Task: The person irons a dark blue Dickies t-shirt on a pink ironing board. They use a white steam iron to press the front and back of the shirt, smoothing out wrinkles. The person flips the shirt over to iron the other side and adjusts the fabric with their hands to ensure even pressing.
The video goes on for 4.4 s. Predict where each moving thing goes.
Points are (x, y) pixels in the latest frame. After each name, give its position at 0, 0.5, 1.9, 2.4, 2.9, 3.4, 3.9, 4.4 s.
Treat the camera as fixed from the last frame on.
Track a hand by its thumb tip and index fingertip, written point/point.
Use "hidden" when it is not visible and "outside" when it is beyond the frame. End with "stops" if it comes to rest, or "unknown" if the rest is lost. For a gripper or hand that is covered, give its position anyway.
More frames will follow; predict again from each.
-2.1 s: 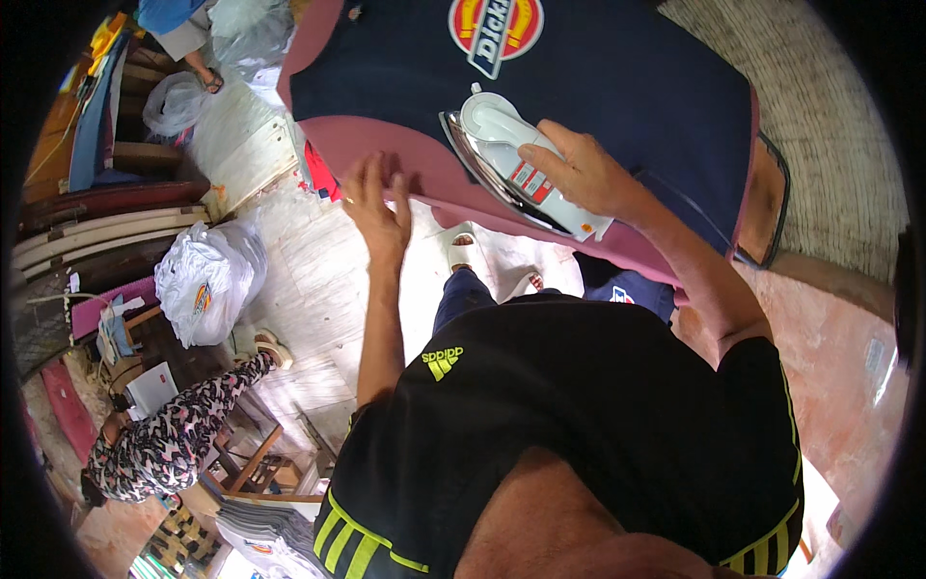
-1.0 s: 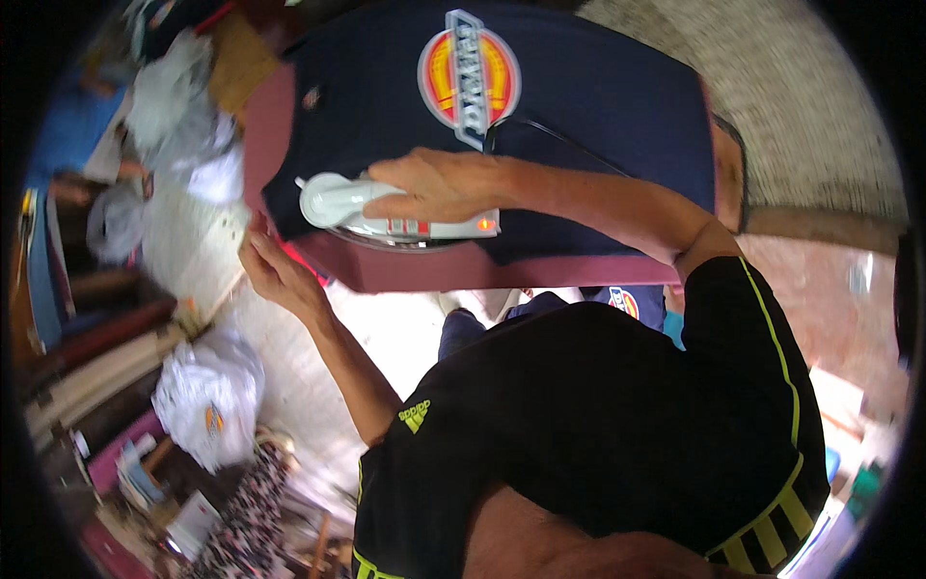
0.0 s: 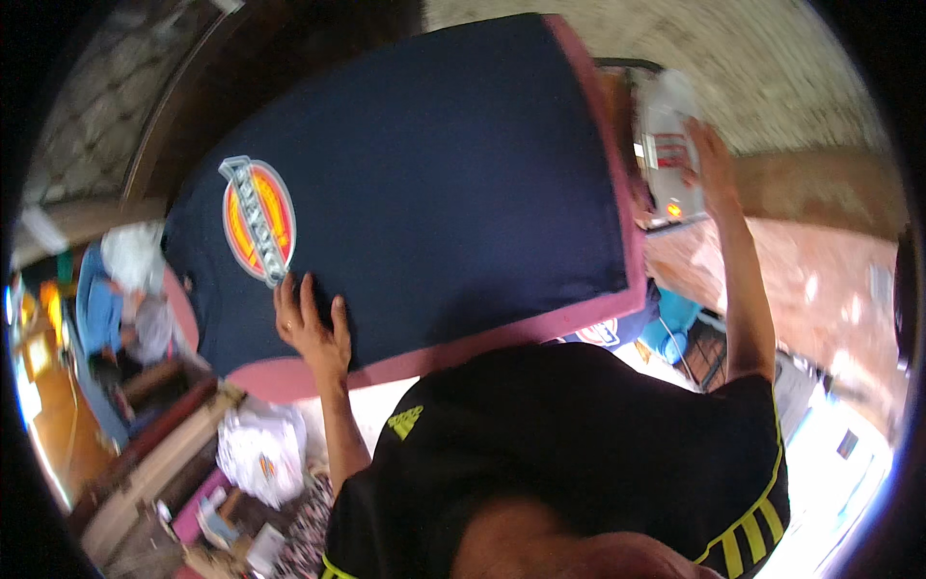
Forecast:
white steam iron: (666, 151) (677, 165) (689, 151) stops
dark blue sleeveless Dickies shirt: (398, 203) (381, 219) (390, 263) (389, 256) (400, 247) (382, 253) (357, 247) (364, 249)
left hand: (334, 297)/(306, 275) (260, 323)/(247, 316) (214, 385)/(217, 387) (247, 381)/(237, 376) (196, 271)/(192, 278) (185, 281)/(182, 271) (193, 279)/(187, 280) (194, 292)/(186, 310)
right hand: (685, 141)/(688, 136) (681, 157)/(700, 136) (629, 354)/(626, 351) (584, 366)/(577, 353) (301, 166)/(295, 146) (282, 166)/(276, 165) (290, 151)/(291, 147) (285, 146)/(279, 137)

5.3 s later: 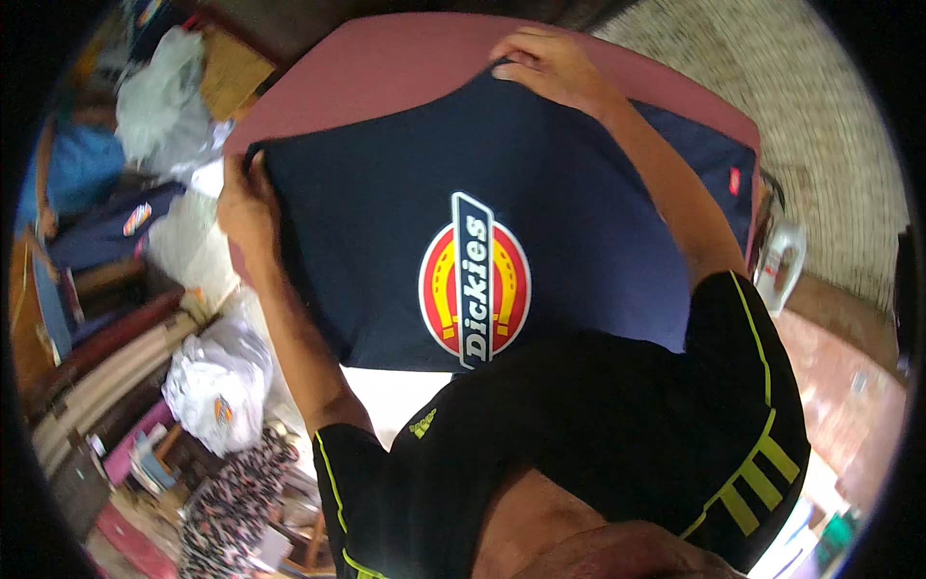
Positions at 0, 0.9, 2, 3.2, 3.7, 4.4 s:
white steam iron: (778, 266) (778, 266) (756, 255) (739, 187) (736, 201) (729, 231)
dark blue sleeveless Dickies shirt: (528, 246) (614, 247) (667, 279) (671, 259) (648, 260) (579, 249)
left hand: (260, 156)/(244, 156) (553, 151)/(558, 97) (719, 191)/(732, 149) (703, 116)/(727, 98) (693, 106)/(713, 101) (675, 176)/(685, 137)
right hand: (496, 73)/(493, 56) (733, 139)/(733, 128) (779, 232)/(780, 227) (760, 146)/(763, 149) (756, 153)/(759, 153) (743, 197)/(743, 187)

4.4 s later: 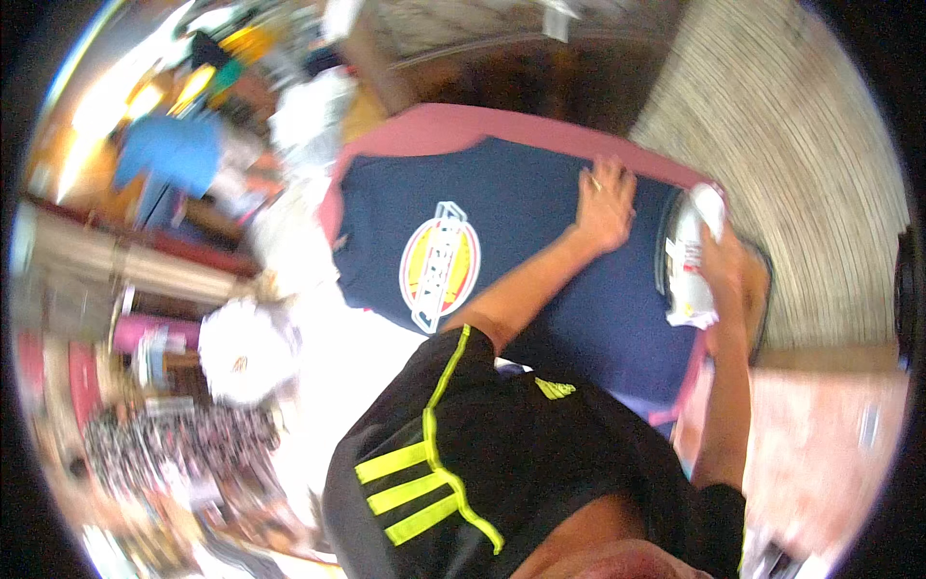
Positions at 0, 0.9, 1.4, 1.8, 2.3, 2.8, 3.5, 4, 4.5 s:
white steam iron: (692, 258) (666, 184) (648, 200) (621, 171) (553, 163) (531, 152) (414, 153) (362, 165) (350, 169)
dark blue sleeveless Dickies shirt: (514, 253) (514, 253) (514, 253) (514, 253) (498, 242) (486, 240) (479, 242) (469, 239) (444, 237)
left hand: (628, 211)/(629, 173) (589, 180)/(563, 143) (569, 168)/(543, 134) (540, 159)/(533, 130) (464, 131)/(464, 125) (386, 148)/(376, 132) (330, 165)/(326, 165) (321, 185)/(318, 189) (319, 193)/(317, 196)
right hand: (697, 219)/(706, 216) (667, 145)/(671, 147) (646, 166)/(657, 166) (609, 141)/(617, 135) (536, 145)/(547, 136) (515, 129)/(523, 116) (403, 145)/(411, 130) (340, 153)/(355, 140) (327, 160)/(339, 145)

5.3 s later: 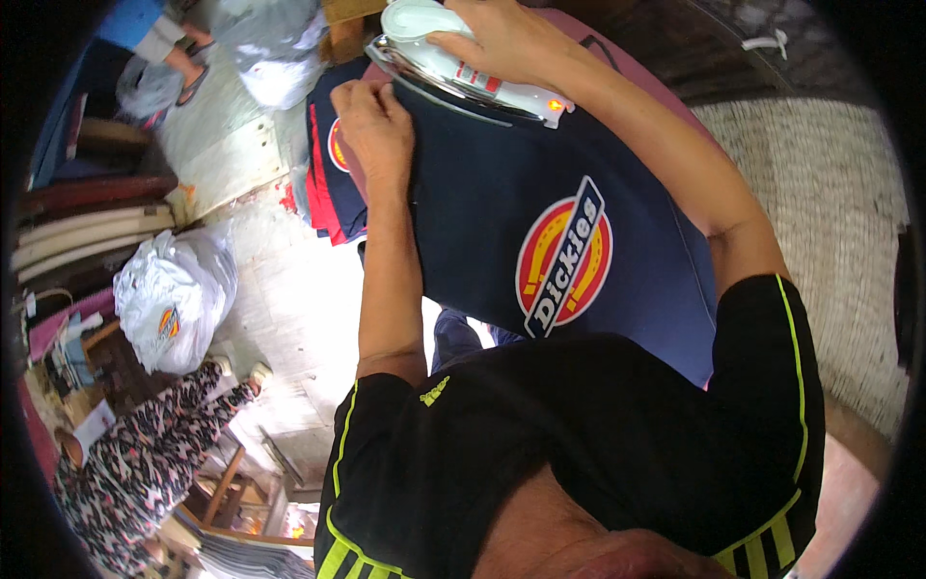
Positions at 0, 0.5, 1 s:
white steam iron: (463, 65) (688, 149) (750, 265)
left hand: (388, 88)/(382, 88) (554, 132)/(549, 103) (638, 222)/(625, 167)
right hand: (436, 39)/(460, 22) (696, 109)/(694, 98) (771, 246)/(765, 236)

